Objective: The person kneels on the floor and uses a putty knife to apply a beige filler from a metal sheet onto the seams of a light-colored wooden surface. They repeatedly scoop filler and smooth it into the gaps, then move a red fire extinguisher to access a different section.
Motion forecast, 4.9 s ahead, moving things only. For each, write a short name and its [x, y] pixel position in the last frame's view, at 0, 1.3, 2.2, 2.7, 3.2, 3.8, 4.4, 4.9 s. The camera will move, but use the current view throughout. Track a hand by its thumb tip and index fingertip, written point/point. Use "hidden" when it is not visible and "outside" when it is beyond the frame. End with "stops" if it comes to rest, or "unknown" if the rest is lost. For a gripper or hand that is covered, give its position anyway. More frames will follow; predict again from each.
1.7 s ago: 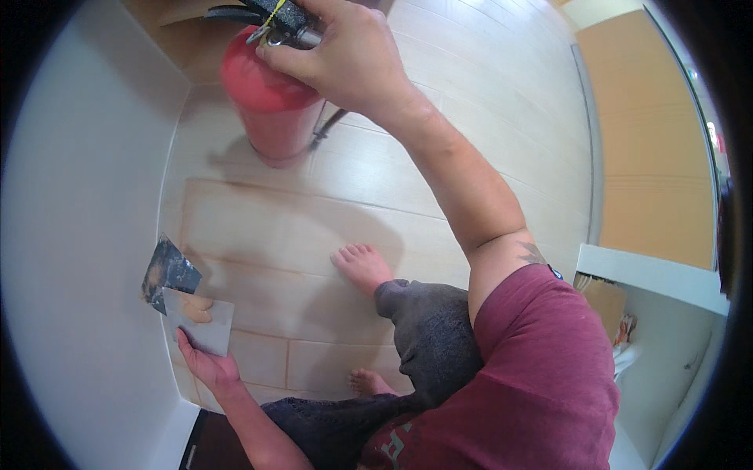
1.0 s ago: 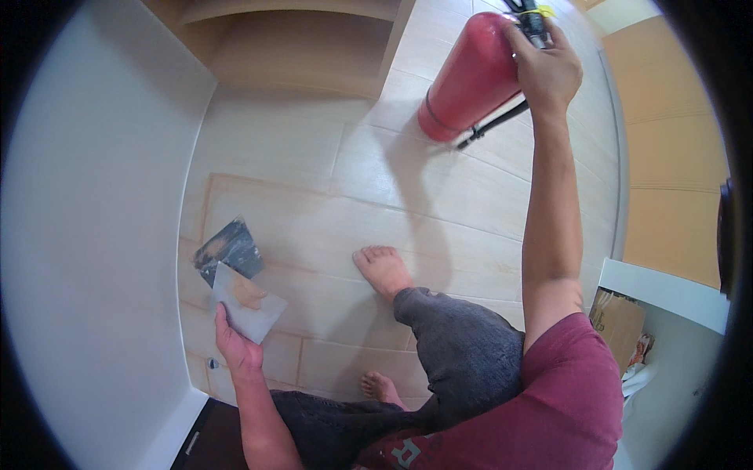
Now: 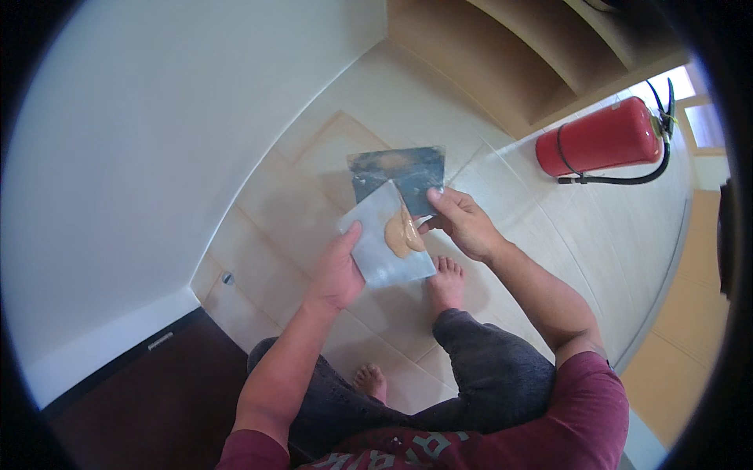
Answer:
silver metal sheet with beige filler: [387, 237] [504, 161] [207, 294] [206, 332] [295, 332] [306, 362] [314, 363] [318, 370]
dark putty scraper blade: [398, 176] [579, 142] [348, 69] [347, 153] [375, 122] [360, 116] [369, 105] [356, 104]
left hand: [357, 221]/[380, 212] [481, 206]/[529, 177] [112, 285]/[153, 243] [138, 337]/[161, 309] [225, 367]/[224, 334] [242, 395]/[245, 368] [251, 394]/[254, 369] [259, 395]/[259, 376]
right hand: [439, 192]/[419, 194] [594, 125]/[559, 115] [404, 58]/[335, 80] [389, 122]/[344, 155] [399, 115]/[370, 121] [383, 108]/[356, 114] [384, 100]/[368, 105] [369, 102]/[362, 103]

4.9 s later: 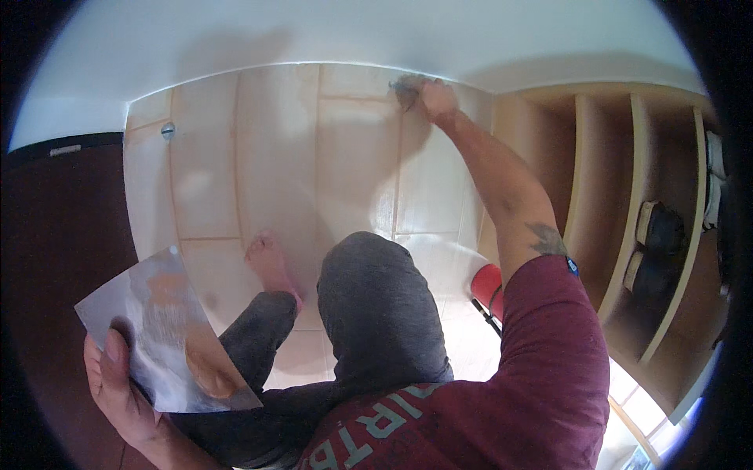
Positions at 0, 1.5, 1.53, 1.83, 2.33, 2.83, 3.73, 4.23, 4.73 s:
silver metal sheet with beige filler: [165, 335] [174, 354] [173, 352] [174, 333] [170, 346] [163, 335] [159, 334] [123, 286] [138, 267]
dark putty scraper blade: [408, 89] [402, 81] [400, 82] [398, 116] [419, 108] [343, 114] [333, 108] [469, 183] [431, 166]
left hand: [107, 334]/[113, 303] [111, 355]/[110, 317] [111, 350]/[110, 314] [110, 343]/[115, 296] [115, 357]/[112, 309] [107, 345]/[105, 293] [106, 347]/[106, 295] [65, 286]/[70, 245] [75, 256]/[86, 219]
right hand: [419, 100]/[413, 93] [412, 91]/[404, 78] [409, 93]/[401, 81] [412, 126]/[403, 114] [418, 122]/[416, 107] [355, 126]/[350, 116] [347, 121]/[342, 112] [461, 188]/[466, 190] [438, 183]/[443, 175]

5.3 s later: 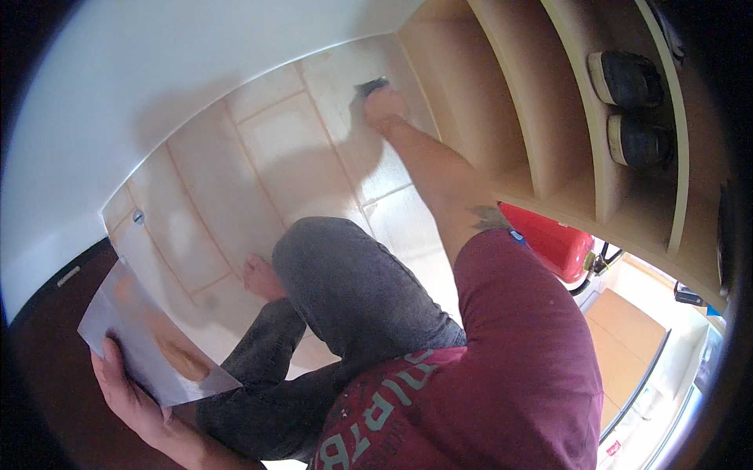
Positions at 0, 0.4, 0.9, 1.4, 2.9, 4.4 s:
silver metal sheet with beige filler: [148, 341] [152, 339] [154, 295] [259, 59] outside [508, 123]
dark putty scraper blade: [373, 87] [379, 83] [406, 154] [481, 86] [521, 112] [362, 82]
left hand: [100, 343]/[101, 316] [103, 343]/[104, 315] [94, 310]/[103, 267] [206, 30]/[248, 19] outside [474, 137]/[497, 106]
right hand: [374, 104]/[383, 97] [391, 97]/[380, 79] [411, 169]/[405, 160] [514, 81]/[467, 81] [554, 122]/[538, 106] [371, 92]/[376, 87]

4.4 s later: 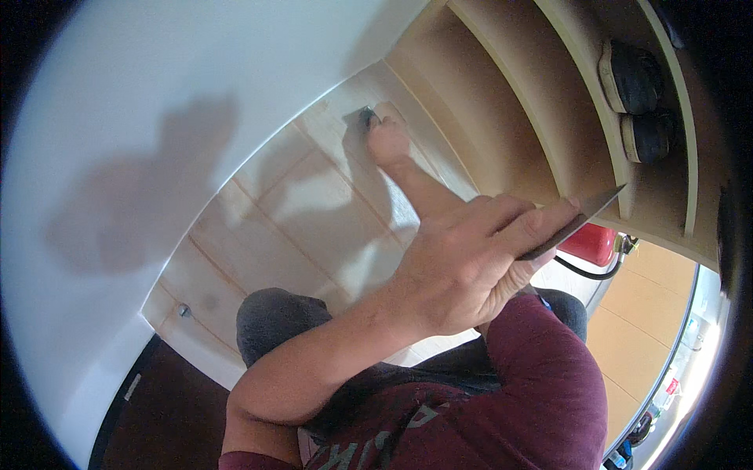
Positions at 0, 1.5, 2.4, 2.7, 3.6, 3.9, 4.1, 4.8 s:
silver metal sheet with beige filler: [573, 223] [548, 172] [464, 122] [446, 116] [421, 107] [380, 92] [335, 105] [318, 134]
dark putty scraper blade: [365, 117] [410, 154] [431, 193] [456, 198] [552, 108] [452, 130] [394, 145] [395, 137]
left hand: [547, 247]/[559, 198] [525, 200]/[519, 169] [435, 79]/[440, 75] [403, 73]/[397, 60] [367, 79]/[387, 77] [319, 71]/[330, 47] [265, 79]/[287, 62] [248, 98]/[267, 67]
right hand: [378, 127]/[380, 119] [417, 153]/[406, 145] [434, 208]/[439, 197] [450, 200]/[454, 204] [520, 118]/[500, 70] [465, 147]/[435, 110] [422, 147]/[396, 128] [417, 145]/[398, 132]

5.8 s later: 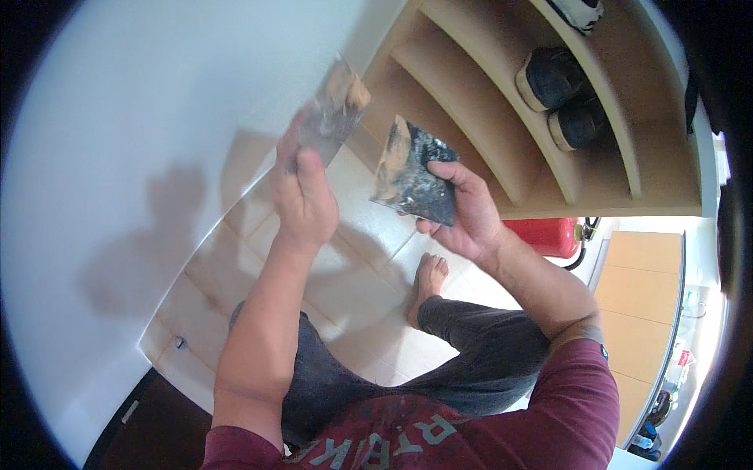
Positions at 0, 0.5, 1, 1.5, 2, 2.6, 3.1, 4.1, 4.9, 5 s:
silver metal sheet with beige filler: [333, 112] [300, 197] [311, 213] [322, 210] [320, 207] [327, 214] [324, 211] [312, 210] [310, 182] [305, 173]
dark putty scraper blade: [415, 172] [403, 141] [322, 146] [336, 137] [338, 139] [333, 135] [330, 135] [346, 149] [356, 171] [356, 171]
left hand: [315, 148]/[320, 111] [299, 200]/[298, 190] [305, 225]/[303, 214] [317, 221]/[316, 209] [315, 220]/[313, 207] [321, 225]/[319, 214] [321, 223]/[318, 211] [310, 218]/[307, 212] [279, 168]/[297, 165] [258, 161]/[276, 154]
right hand: [436, 161]/[405, 165] [408, 138]/[399, 142] [330, 151]/[335, 147] [344, 147]/[347, 143] [344, 145]/[343, 137] [338, 150]/[330, 131] [338, 147]/[328, 133] [363, 149]/[355, 146] [387, 188]/[349, 172] [380, 177]/[355, 164]

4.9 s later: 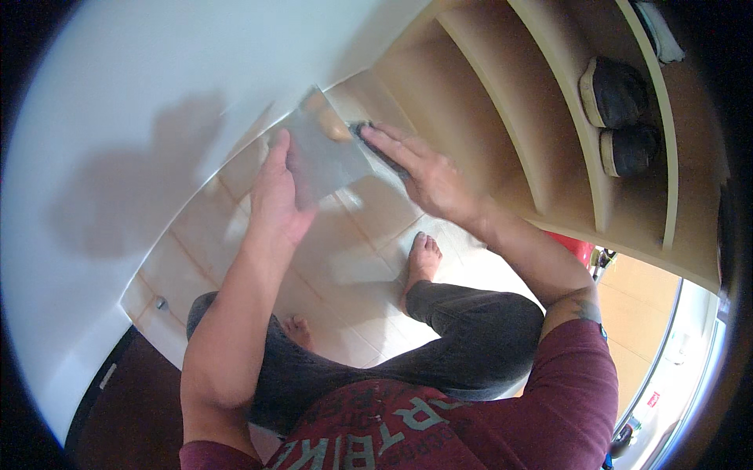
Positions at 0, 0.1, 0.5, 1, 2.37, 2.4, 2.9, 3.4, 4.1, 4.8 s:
silver metal sheet with beige filler: [318, 148] [313, 138] [258, 175] [268, 167] [470, 190] [471, 191] [500, 223] [499, 240] [500, 230] [501, 208]
dark putty scraper blade: [374, 143] [373, 140] [353, 85] [323, 157] [432, 224] [427, 224] [446, 240] [445, 267] [455, 256] [426, 215]
left hand: [282, 128]/[305, 125] [255, 118]/[281, 111] [181, 155]/[213, 129] [177, 146]/[208, 119] [464, 198]/[454, 178] [467, 198]/[457, 179] [495, 227]/[486, 210] [498, 241]/[490, 226] [499, 234]/[485, 212] [491, 213]/[481, 198]
right hand: [408, 168]/[366, 144] [399, 151]/[373, 132] [355, 101]/[363, 93] [331, 169]/[336, 164] [438, 235]/[441, 223] [433, 237]/[436, 223] [443, 260]/[448, 248] [450, 284]/[453, 270] [454, 262]/[453, 265] [426, 231]/[424, 217]

